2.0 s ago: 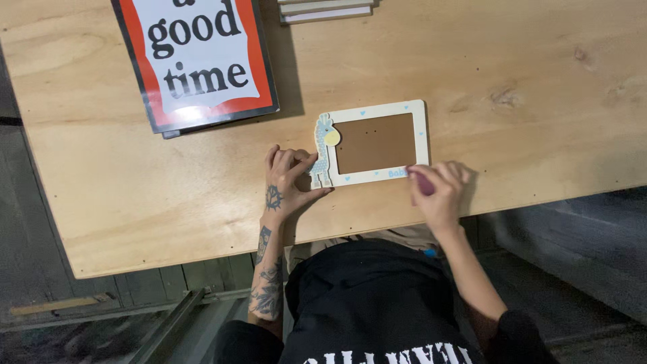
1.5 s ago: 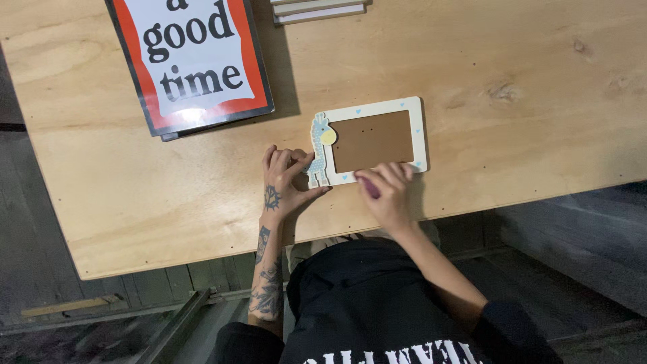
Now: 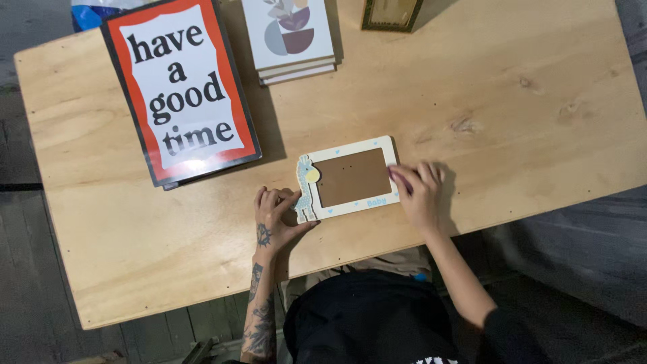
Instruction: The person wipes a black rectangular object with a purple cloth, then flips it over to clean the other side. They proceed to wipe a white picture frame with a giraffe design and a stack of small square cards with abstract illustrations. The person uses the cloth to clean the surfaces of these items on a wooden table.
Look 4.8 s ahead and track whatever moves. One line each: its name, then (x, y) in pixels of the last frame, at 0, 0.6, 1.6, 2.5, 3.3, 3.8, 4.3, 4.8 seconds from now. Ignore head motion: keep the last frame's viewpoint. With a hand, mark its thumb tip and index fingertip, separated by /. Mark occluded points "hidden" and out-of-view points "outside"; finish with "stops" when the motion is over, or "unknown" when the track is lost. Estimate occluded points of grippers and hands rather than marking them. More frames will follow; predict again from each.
white giraffe picture frame: (350, 178) (356, 194) (353, 183) (365, 172) (501, 42) outside outside (470, 20)
purple cloth: (402, 180) (466, 176) stops
dark gold-trimmed picture frame: (391, 11) (391, 11) (391, 11) (391, 11) (391, 11) (391, 11) (391, 11) outside
left hand: (315, 224)/(299, 194) (313, 206)/(291, 182) (283, 179)/(287, 169) (285, 169)/(292, 157) (387, 48)/(383, 41) (401, 12)/(403, 3) (396, 13)/(398, 3) outside/(365, 4)
right hand: (394, 176)/(393, 169) (419, 180)/(435, 160) (423, 179)/(429, 144) (447, 147)/(398, 148) (560, 53)/(493, 46) (538, 30)/(499, 21) (530, 42)/(499, 32) (528, 49)/(499, 38)

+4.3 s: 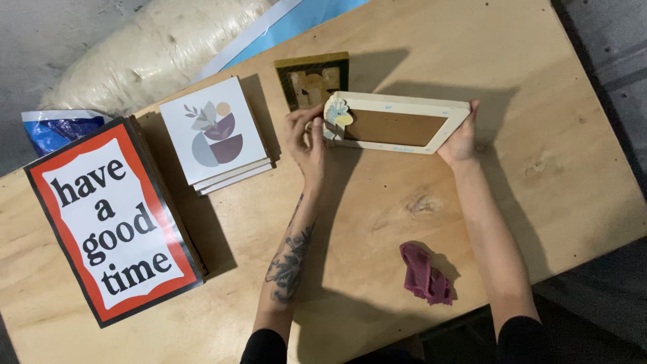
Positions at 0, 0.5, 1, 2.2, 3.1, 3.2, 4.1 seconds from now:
dark gold-trimmed picture frame: (313, 85) (315, 89) (312, 98) (313, 109) stops
white square card with plant and bowls illustration: (213, 129) (213, 129) (213, 129) (253, 119) (216, 123) (227, 124) (331, 196)
stack of square cards with abstract arch illustration: (233, 174) (233, 174) (233, 174) (277, 156) (253, 155) (259, 154) (356, 224)
left hand: (318, 119)/(319, 107) (278, 83)/(297, 93) (275, 95)/(294, 95) (231, 128)/(206, 120) (217, 146)/(177, 138) (213, 134)/(177, 126) (334, 225)/(297, 208)
right hand: (479, 105)/(447, 91) (480, 110)/(449, 96) (489, 109)/(458, 94) (288, 123)/(301, 95) (259, 136)/(267, 100) (256, 127)/(267, 89) (369, 211)/(383, 177)

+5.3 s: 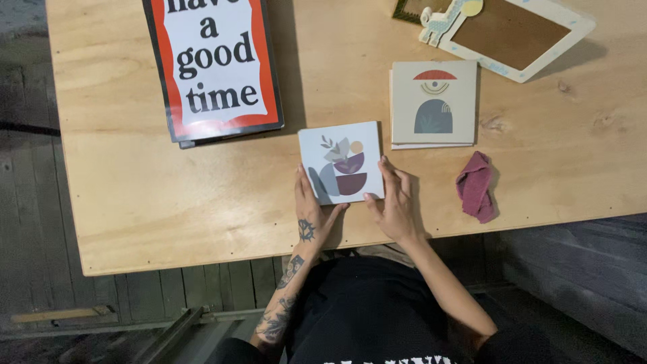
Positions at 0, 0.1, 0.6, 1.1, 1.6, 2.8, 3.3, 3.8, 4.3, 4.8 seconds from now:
purple cloth: (476, 187) (476, 187) (467, 175) (319, 157) (296, 137) (318, 181) (314, 146) (318, 200) (320, 133) (308, 149)
left hand: (349, 204)/(299, 168) (349, 206)/(299, 169) (344, 211)/(298, 165) (339, 212)/(303, 162) (337, 213)/(299, 161) (339, 212)/(304, 162) (340, 211)/(303, 161) (338, 209)/(305, 162) (340, 209)/(304, 161) (335, 210)/(296, 159)
right hand: (365, 193)/(382, 160) (370, 195)/(386, 164) (458, 173)/(475, 158) (326, 166)/(330, 163) (312, 149)/(307, 141) (327, 196)/(318, 190) (327, 155)/(321, 152) (329, 211)/(320, 206) (326, 144)/(324, 138) (313, 162)/(309, 154)

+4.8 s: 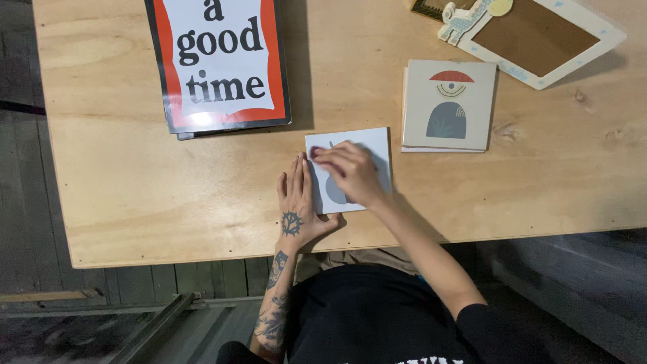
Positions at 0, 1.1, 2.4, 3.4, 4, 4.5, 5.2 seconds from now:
purple cloth: (321, 156) (364, 172) (361, 174) (358, 183) (324, 145) (322, 139) (312, 137)
left hand: (340, 214)/(304, 161) (362, 113)/(351, 118) (347, 121)/(348, 117) (340, 224)/(303, 154) (338, 218)/(292, 156) stops
right hand: (321, 165)/(318, 156) (365, 187)/(366, 179) (364, 188)/(362, 184) (361, 193)/(356, 187) (328, 155)/(323, 150) (325, 147)/(320, 142) (315, 146)/(311, 142)

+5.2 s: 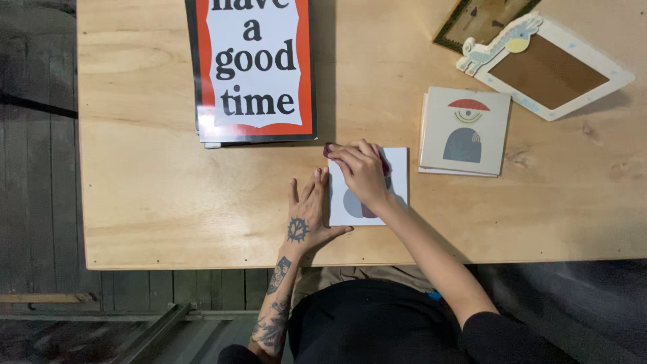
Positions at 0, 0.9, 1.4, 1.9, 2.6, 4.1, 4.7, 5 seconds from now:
purple cloth: (333, 152) (343, 160) (382, 152) (342, 213) (339, 181) (340, 181) (366, 196) (378, 152)
left hand: (353, 232)/(315, 169) (352, 230)/(330, 177) (352, 227)/(330, 176) (349, 229)/(328, 175) (354, 229)/(313, 172) (355, 230)/(320, 171) (353, 229)/(334, 178) (353, 229)/(333, 179)
right hand: (336, 160)/(331, 156) (344, 174)/(340, 165) (386, 166)/(379, 157) (346, 225)/(337, 218) (345, 190)/(336, 185) (349, 191)/(338, 186) (375, 205)/(364, 202) (385, 163)/(378, 155)

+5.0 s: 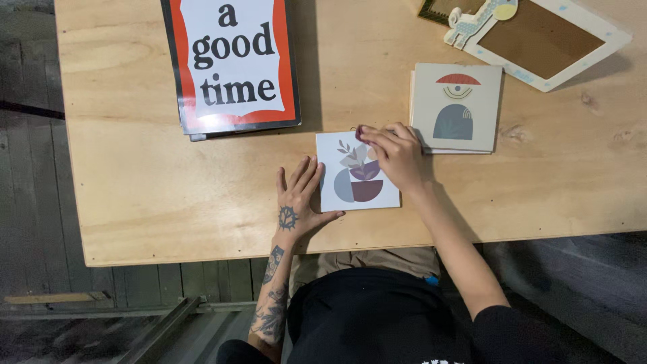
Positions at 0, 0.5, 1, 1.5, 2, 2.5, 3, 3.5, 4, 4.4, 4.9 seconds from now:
purple cloth: (364, 134) (381, 186) (381, 139) (384, 147) (325, 161) (328, 208) (327, 144) (331, 197) (368, 209) (392, 184) (387, 184)
left hand: (343, 215)/(320, 165) (342, 210)/(319, 164) (343, 215)/(321, 167) (342, 218)/(321, 167) (345, 218)/(298, 159) (339, 210)/(296, 160) (344, 217)/(299, 158) (341, 212)/(299, 158) (343, 218)/(308, 160) (344, 220)/(311, 160) (344, 215)/(327, 173)
right hand: (372, 145)/(363, 137) (379, 208)/(381, 183) (379, 159)/(383, 134) (384, 165)/(385, 141) (336, 179)/(322, 160) (339, 218)/(321, 214) (340, 154)/(324, 140) (341, 209)/(328, 204) (372, 214)/(363, 210) (404, 189)/(390, 182) (391, 196)/(389, 178)

